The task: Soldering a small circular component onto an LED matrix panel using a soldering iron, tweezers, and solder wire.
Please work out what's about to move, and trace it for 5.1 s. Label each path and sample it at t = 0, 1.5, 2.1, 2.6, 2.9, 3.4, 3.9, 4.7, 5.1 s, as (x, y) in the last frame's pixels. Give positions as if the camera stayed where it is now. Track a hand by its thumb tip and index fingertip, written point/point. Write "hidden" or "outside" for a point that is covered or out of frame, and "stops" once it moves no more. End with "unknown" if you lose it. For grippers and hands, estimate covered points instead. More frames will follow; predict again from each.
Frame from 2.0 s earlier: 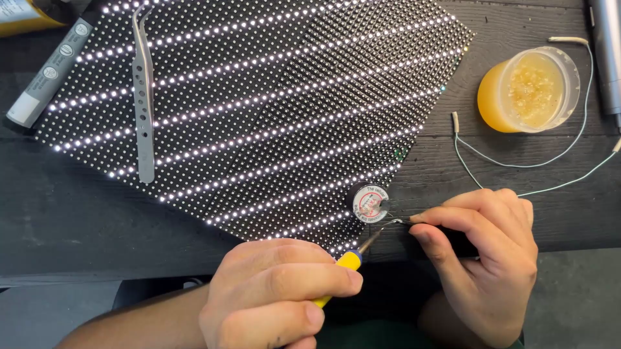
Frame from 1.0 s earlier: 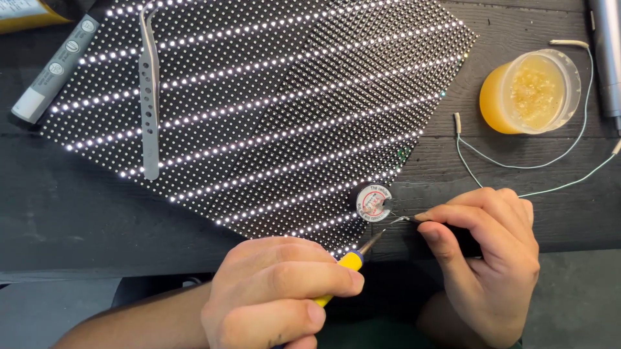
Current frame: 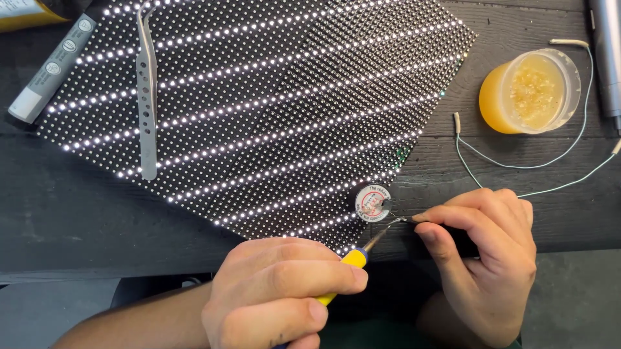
left hand: (303, 333)/(303, 312) (297, 339)/(300, 316) (296, 342)/(298, 312) (301, 333)/(305, 311) (299, 333)/(303, 310) (299, 337)/(302, 311) (296, 337)/(300, 311) (296, 331)/(294, 313) (287, 339)/(294, 315)

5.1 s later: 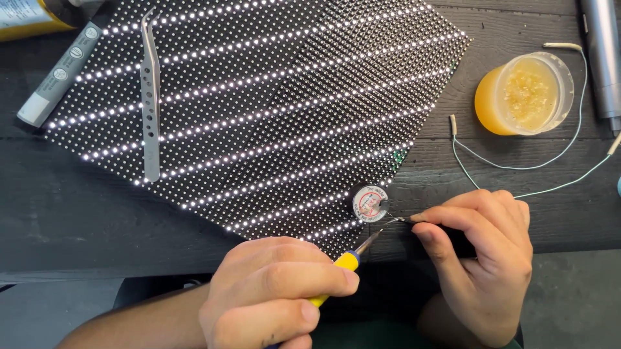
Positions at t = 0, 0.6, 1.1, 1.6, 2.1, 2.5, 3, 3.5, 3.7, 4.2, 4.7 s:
yellow and blue soldering iron: (342, 266) outside hidden hidden hidden hidden outside outside outside outside outside
black curved tweezers: (457, 233) (455, 200) (480, 195) (468, 183) (452, 169) (519, 190) stops
small round wire spool with white and red label: (370, 204) (370, 204) (370, 204) (370, 204) (370, 204) (370, 204) (383, 207) (398, 211) (417, 165) (414, 141) (418, 144)
left hand: (292, 340)/(298, 315) outside unknown
right hand: (420, 221)/(419, 221) (488, 254)/(478, 229) (563, 325)/(588, 307) (550, 315)/(544, 296) (525, 285)/(518, 262) unknown

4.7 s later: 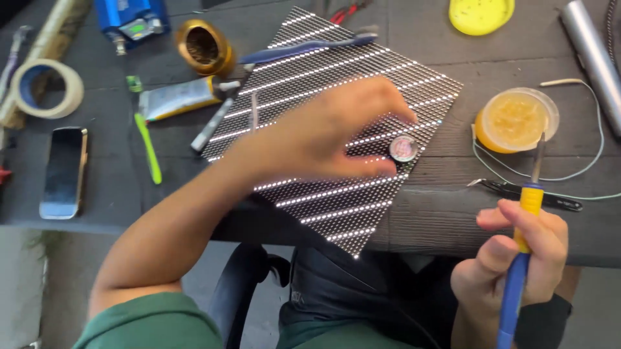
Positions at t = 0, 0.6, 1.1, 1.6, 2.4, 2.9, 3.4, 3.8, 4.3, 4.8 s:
yellow and blue soldering iron: (527, 218) (538, 233) (512, 222) (494, 210) (472, 212) (472, 215) (472, 217) (473, 217) (479, 224) (475, 188)
silver perforated tweezers: (255, 116) (255, 116) (219, 72) (353, 136) (349, 167) (347, 172) (345, 172) (346, 174) (343, 174) (339, 165)
left hand: (394, 171)/(411, 126) (252, 133)/(278, 128) (296, 111)/(311, 81) (413, 131)/(420, 118) (392, 149)/(390, 141) (392, 150)/(390, 142) (391, 149)/(389, 141) (391, 151)/(389, 143) (392, 146)/(393, 138) (390, 141)/(388, 133)
right hand: (507, 241)/(510, 210) (525, 249)/(507, 231) (516, 245)/(482, 227) (505, 234)/(470, 215) (484, 231)/(476, 221) (484, 233)/(467, 224) (483, 236)/(465, 226) (485, 243)/(469, 228) (467, 230)/(469, 221) (436, 193)/(454, 193)

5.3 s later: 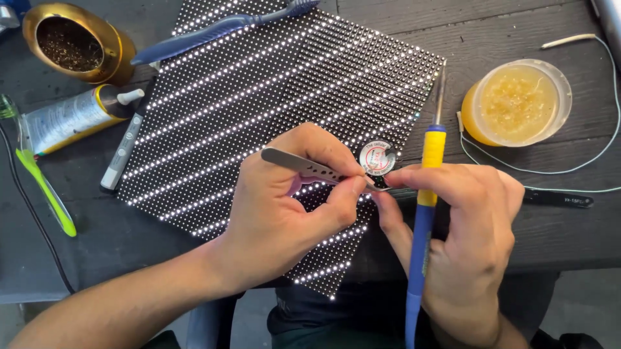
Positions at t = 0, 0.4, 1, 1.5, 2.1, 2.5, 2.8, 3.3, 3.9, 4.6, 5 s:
yellow and blue soldering iron: (430, 170) (428, 178) (495, 244) (511, 262) (481, 263) (476, 264) (463, 261) (453, 258) (454, 260) (465, 245) (448, 246)
silver perforated tweezers: (318, 171) (315, 167) (336, 177) (346, 190) (353, 191) (352, 183) (358, 191) (384, 204) (388, 207) (365, 199) (357, 191)
left hand: (359, 180)/(356, 176) (357, 177)/(351, 174) (368, 176)/(363, 168) (378, 182)/(377, 169) (380, 182)/(383, 169) (379, 177)/(383, 164) (390, 182)/(393, 175) (404, 191)/(405, 178) (407, 189)/(411, 173) (378, 183)/(392, 170) (365, 174)/(382, 160)
right hand: (377, 187)/(404, 178) (385, 183)/(406, 187) (509, 297)/(495, 251) (498, 275)/(495, 274) (465, 284)/(463, 281) (459, 285)/(457, 284) (448, 288)/(446, 278) (440, 283)/(443, 284) (445, 293)/(457, 289) (482, 271)/(463, 273) (443, 270)/(444, 271)

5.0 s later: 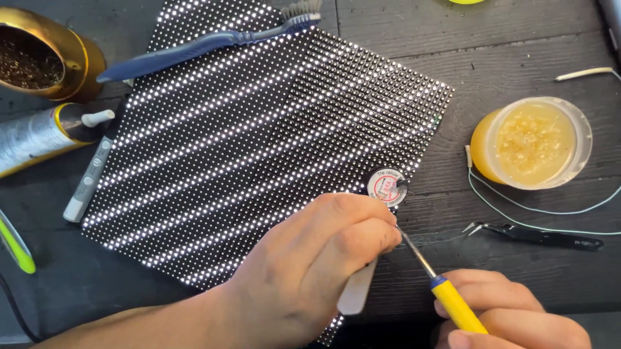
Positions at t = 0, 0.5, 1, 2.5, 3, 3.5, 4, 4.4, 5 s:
yellow and blue soldering iron: (459, 308) (451, 305) (487, 307) (438, 295) (430, 291) stops
silver perforated tweezers: (365, 271) (358, 267) (354, 262) (359, 270) (360, 272) stops
left hand: (375, 251)/(394, 232) (354, 243)/(377, 237) (347, 238)/(371, 232) (344, 245)/(376, 239) (348, 245)/(375, 240) (351, 242)/(372, 241) (353, 247)/(374, 241) (354, 241)/(371, 238) (352, 240)/(374, 238)
right hand: (454, 337)/(456, 340) (456, 335)/(451, 340) (464, 321)/(467, 332) (435, 338)/(417, 335) (420, 341)/(410, 331) (425, 346)/(408, 333) (421, 341)/(407, 325) (415, 335)/(406, 324) (425, 346)/(407, 329)

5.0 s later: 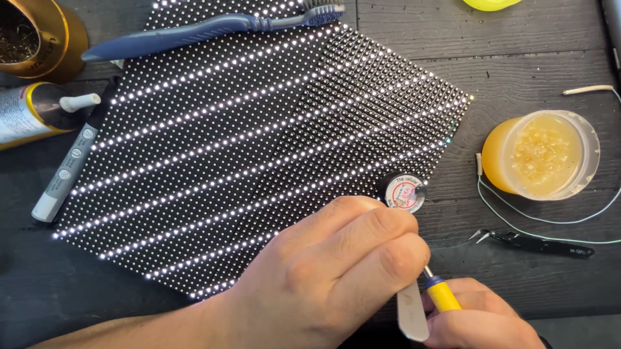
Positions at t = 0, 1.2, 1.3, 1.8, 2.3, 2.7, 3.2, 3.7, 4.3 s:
yellow and blue soldering iron: (447, 301) (451, 303) (449, 300) (445, 301) (446, 301) (445, 301) (447, 304) (458, 310) (446, 299)
right hand: outside/(424, 341) outside/(427, 345) (447, 347)/(427, 342) (443, 342)/(426, 331) (442, 344)/(425, 332) (438, 347)/(424, 335) (444, 336)/(432, 337) (468, 334)/(446, 336) (448, 333)/(426, 328)

